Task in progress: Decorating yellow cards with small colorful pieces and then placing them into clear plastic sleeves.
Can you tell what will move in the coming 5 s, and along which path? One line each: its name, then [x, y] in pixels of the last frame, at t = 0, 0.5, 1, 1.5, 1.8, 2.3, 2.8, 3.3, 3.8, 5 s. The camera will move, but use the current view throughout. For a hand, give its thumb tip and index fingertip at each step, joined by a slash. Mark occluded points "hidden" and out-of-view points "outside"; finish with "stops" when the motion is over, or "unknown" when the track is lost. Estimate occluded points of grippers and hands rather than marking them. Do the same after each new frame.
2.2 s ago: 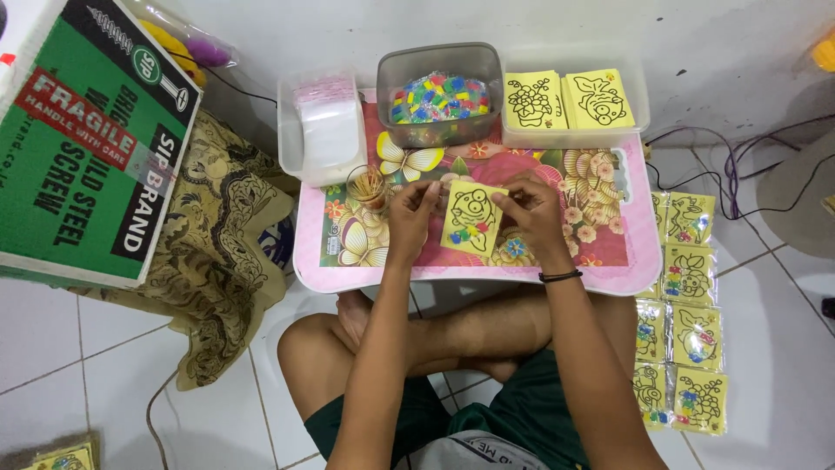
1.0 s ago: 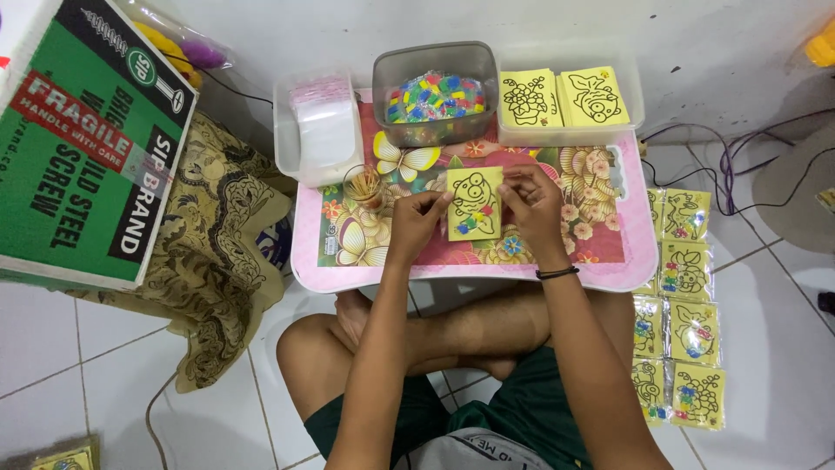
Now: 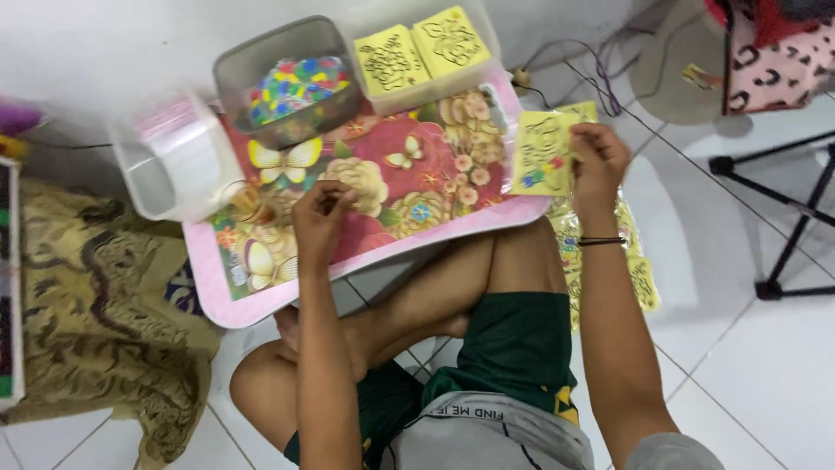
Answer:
yellow fish card in clear sleeve: [544, 154] [606, 225] [599, 288] [590, 301] [585, 309] [581, 311] [587, 303] stops
left hand: [356, 193]/[349, 190] [352, 194]/[344, 191] [352, 196]/[345, 194] [353, 195]/[348, 193] [356, 195]/[349, 193] [353, 195]/[347, 192] [353, 194]/[347, 191] [353, 208]/[358, 200] [354, 214]/[363, 202] [368, 224]/[363, 221]
right hand: [576, 139]/[576, 130] [628, 208]/[621, 200] [624, 277]/[616, 266] [600, 284]/[605, 272] [570, 293]/[581, 280] [565, 286]/[576, 276] [590, 247]/[587, 239] [521, 170]/[516, 163] [316, 178]/[305, 166] [177, 172]/[177, 170]

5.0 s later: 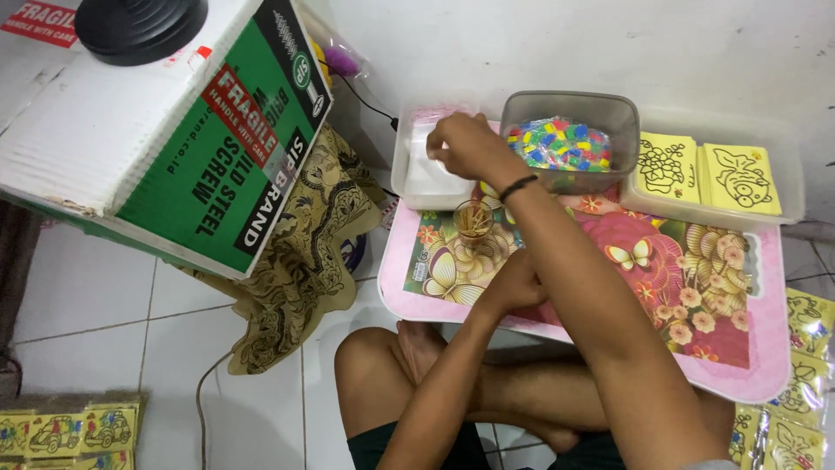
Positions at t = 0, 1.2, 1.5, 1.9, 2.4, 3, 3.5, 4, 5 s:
clear plastic sleeve: [437, 157] [576, 248] [577, 249] [584, 238] [589, 236] [580, 253] [574, 262] stops
left hand: [555, 286]/[551, 281] [536, 222]/[550, 236] [557, 233]/[550, 263] [565, 263]/[563, 255] [559, 272]/[556, 268] [560, 246]/[563, 235] [558, 253]/[560, 260] [562, 262]/[561, 269] [563, 264]/[561, 270]
right hand: [436, 157]/[435, 154] [611, 245]/[598, 250] [615, 231]/[584, 234] [612, 231]/[607, 222] [631, 220]/[629, 212] [613, 238]/[612, 232] [610, 245]/[591, 240] [596, 241]/[595, 237] [594, 245]/[607, 235]

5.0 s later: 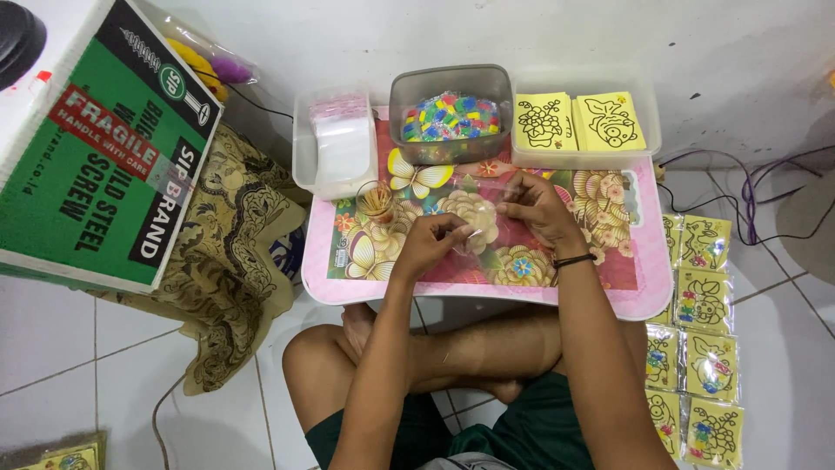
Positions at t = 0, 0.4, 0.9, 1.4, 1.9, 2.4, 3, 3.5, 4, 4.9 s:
clear plastic sleeve: [478, 225] [472, 231] [480, 230] [483, 249] [478, 244] [474, 234] [479, 237] [481, 243] [479, 242] [473, 240]
yellow card with grape drawing: [543, 123] [543, 123] [543, 123] [543, 123] [543, 123] [543, 123] [543, 123] [543, 123] [541, 119] [540, 143]
left hand: [469, 231]/[470, 237] [467, 229]/[460, 230] [431, 209]/[464, 222] [470, 238]/[467, 248] [464, 239]/[459, 248] [463, 224]/[464, 236] [476, 231]/[469, 238] [481, 229]/[473, 237] [478, 225]/[472, 234] [475, 225]/[468, 234]
right hand: [496, 208]/[506, 197] [492, 212]/[486, 184] [499, 218]/[502, 214] [511, 204]/[500, 215] [504, 202]/[499, 215] [505, 190]/[512, 210] [523, 183]/[505, 197] [555, 128]/[548, 112] [545, 144]/[541, 129] [578, 149]/[576, 145]

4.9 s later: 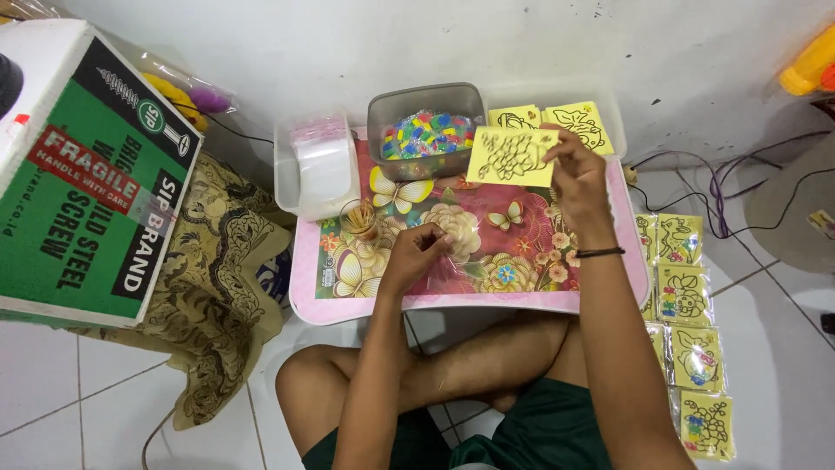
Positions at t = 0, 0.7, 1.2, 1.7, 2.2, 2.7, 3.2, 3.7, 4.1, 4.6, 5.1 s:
clear plastic sleeve: [454, 253] [455, 252] [458, 253] [458, 252] [455, 254] [457, 256] [453, 260] [467, 213] [462, 213] stops
yellow card with grape drawing: [511, 157] [497, 180] [492, 198] [481, 215] [463, 241] [458, 254] [451, 266] [458, 216] [450, 216] stops
left hand: [455, 238]/[449, 248] [451, 237]/[448, 250] [450, 236]/[447, 249] [450, 242]/[446, 255] [449, 238]/[443, 254] [448, 239]/[443, 256] [447, 232]/[437, 256] [412, 214]/[438, 223] [429, 222]/[436, 223] stops
right hand: [547, 160]/[544, 157] [525, 174]/[541, 136] [517, 186]/[521, 158] [500, 199]/[496, 174] [484, 212]/[477, 205] [475, 224]/[470, 220] [468, 240]/[465, 229] [487, 202]/[490, 193] [497, 201]/[503, 202] [492, 207]/[489, 205] [489, 210]/[484, 205]

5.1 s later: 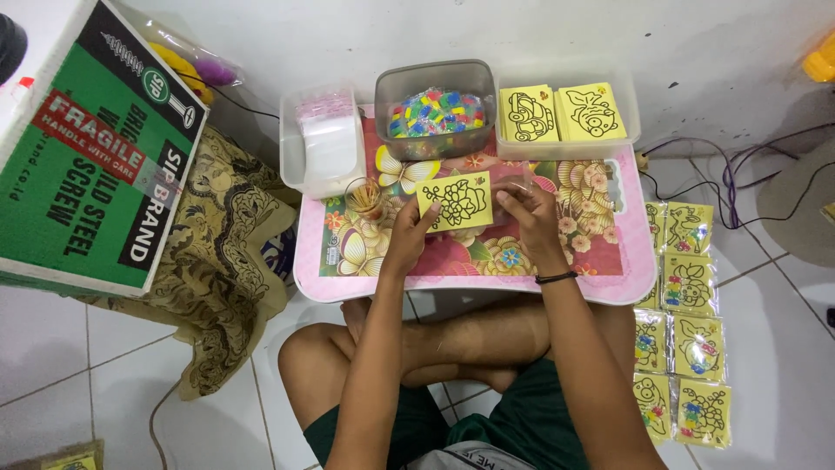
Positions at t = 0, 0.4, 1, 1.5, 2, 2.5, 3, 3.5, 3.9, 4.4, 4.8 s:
yellow card with grape drawing: [455, 201] [454, 201] [447, 200] [454, 212] [449, 210] [448, 210] [450, 213] [446, 208] stops
right hand: [498, 193]/[493, 187] [512, 184]/[503, 196] [538, 169]/[525, 176] [526, 178]/[523, 197] [525, 177]/[520, 185] [530, 178]/[524, 184] [527, 179]/[526, 186] [520, 181]/[512, 188] [491, 203]/[487, 212] [490, 205]/[487, 212] [514, 190]/[511, 203]

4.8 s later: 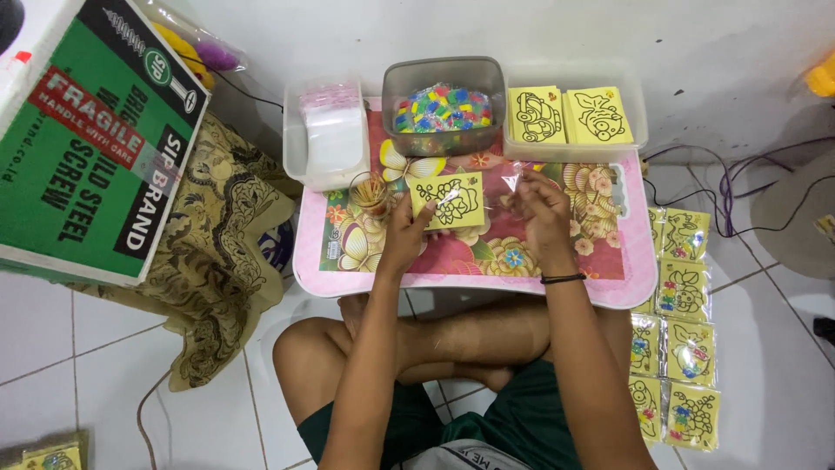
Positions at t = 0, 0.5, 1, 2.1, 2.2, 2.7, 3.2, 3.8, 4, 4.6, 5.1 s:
clear plastic sleeve: [462, 198] [463, 203] [462, 203] [462, 201] [463, 202] [466, 206] [461, 210] [463, 212] [463, 214] stops
yellow card with grape drawing: [447, 201] [449, 204] [449, 203] [447, 203] [449, 204] [453, 207] [454, 210] [455, 212] [455, 214] stops
small packet of colorful pieces: hidden hidden hidden [506, 199] [501, 199] [469, 199] [447, 201] stops
left hand: [433, 201]/[435, 202] [431, 199]/[434, 196] [433, 202]/[436, 187] [432, 198]/[433, 198] [432, 200]/[433, 201] [436, 205]/[441, 197] [442, 211]/[439, 204] [442, 212]/[441, 211] stops
right hand: [523, 184]/[520, 197] [512, 150]/[504, 121] [491, 133]/[464, 106] [523, 199]/[523, 181] [517, 195]/[520, 175] [480, 200]/[497, 176] [460, 206]/[472, 204] [464, 211]/[469, 201] [466, 207]/[473, 201] [461, 207]/[472, 188] [464, 207]/[472, 195]

